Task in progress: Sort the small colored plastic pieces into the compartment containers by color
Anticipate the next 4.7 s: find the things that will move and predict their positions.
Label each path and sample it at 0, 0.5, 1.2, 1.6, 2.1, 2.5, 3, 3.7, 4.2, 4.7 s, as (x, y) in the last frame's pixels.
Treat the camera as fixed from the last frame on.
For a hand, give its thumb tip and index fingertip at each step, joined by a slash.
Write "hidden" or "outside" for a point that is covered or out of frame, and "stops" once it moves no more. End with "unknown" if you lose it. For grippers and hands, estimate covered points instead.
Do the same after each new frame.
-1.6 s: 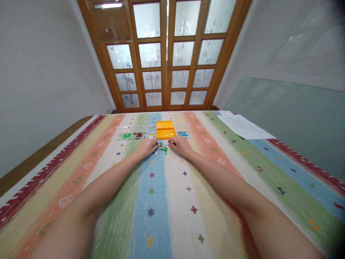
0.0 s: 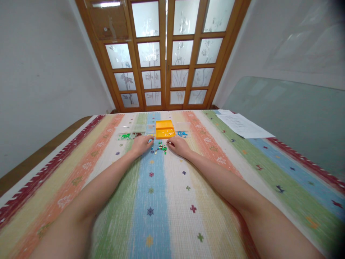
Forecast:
small green plastic piece: (153, 141) (128, 134) hidden hidden hidden hidden hidden hidden hidden hidden
small brown plastic piece: hidden hidden hidden hidden hidden hidden (159, 143) (141, 133) hidden hidden
left hand: (152, 142)/(153, 140) (127, 135)/(127, 133) (132, 138)/(133, 137) (146, 146)/(148, 146) (147, 148)/(149, 147) (154, 146)/(155, 146) (159, 144)/(160, 143) (141, 133)/(141, 133) (152, 141)/(152, 139) (155, 143)/(155, 143)

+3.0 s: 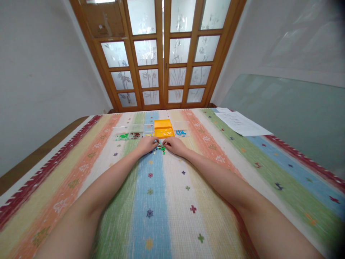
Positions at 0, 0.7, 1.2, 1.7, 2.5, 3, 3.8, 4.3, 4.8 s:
small brown plastic piece: (158, 142) (139, 133) hidden hidden hidden hidden hidden hidden hidden
left hand: (158, 144)/(158, 143) (139, 133)/(139, 133) (150, 141)/(151, 139) (154, 143)/(153, 143) (139, 134)/(139, 134) (116, 135)/(116, 135) (147, 139)/(148, 138) (156, 145)/(159, 144) (155, 145)/(157, 144)

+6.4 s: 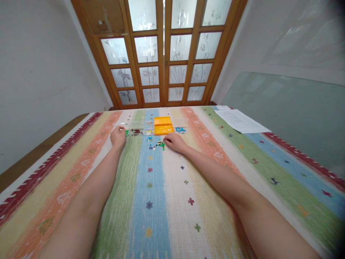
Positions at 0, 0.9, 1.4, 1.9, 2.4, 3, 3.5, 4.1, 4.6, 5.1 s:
left hand: (124, 130)/(124, 129) (134, 130)/(135, 131) (143, 133)/(144, 133) (146, 136)/(147, 135) (146, 136)/(148, 136) (146, 136)/(148, 136) (147, 137)/(148, 137) (147, 137)/(148, 137) (149, 139)/(151, 137) (150, 141)/(153, 138)
right hand: (165, 141)/(164, 142) (154, 151)/(149, 147) (154, 150)/(149, 147) (161, 137)/(157, 133) (159, 140)/(155, 136) (153, 153)/(146, 151) (152, 155)/(145, 152) (152, 157)/(145, 152) (153, 156)/(148, 153) (154, 152)/(151, 150)

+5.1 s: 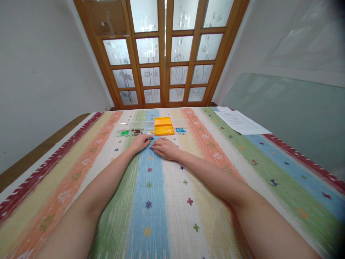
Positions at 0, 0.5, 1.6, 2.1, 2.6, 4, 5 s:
right hand: (154, 152)/(151, 150) (155, 153)/(152, 152) (179, 127)/(178, 128) (178, 129)/(177, 130) (168, 137)/(167, 137) (165, 143)/(163, 143) (169, 136)/(167, 137)

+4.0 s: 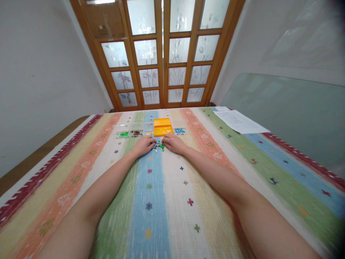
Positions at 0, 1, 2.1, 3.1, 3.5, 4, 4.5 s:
right hand: (164, 144)/(162, 144) (168, 137)/(167, 137) (165, 142)/(162, 141) (168, 137)/(167, 137) (168, 136)/(168, 137) (168, 138)/(166, 138) (167, 138)/(165, 137)

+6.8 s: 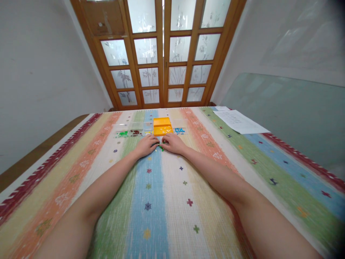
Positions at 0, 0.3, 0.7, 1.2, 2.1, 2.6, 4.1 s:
left hand: (158, 145)/(161, 144) (155, 144)/(158, 144) (156, 145)/(159, 144) (160, 148)/(164, 143) (159, 141)/(160, 141) (159, 142)/(159, 143) (152, 147)/(153, 147)
right hand: (160, 145)/(162, 144) (162, 142)/(162, 143) (167, 139)/(164, 140) (170, 139)/(168, 140) (164, 141)/(162, 142) stops

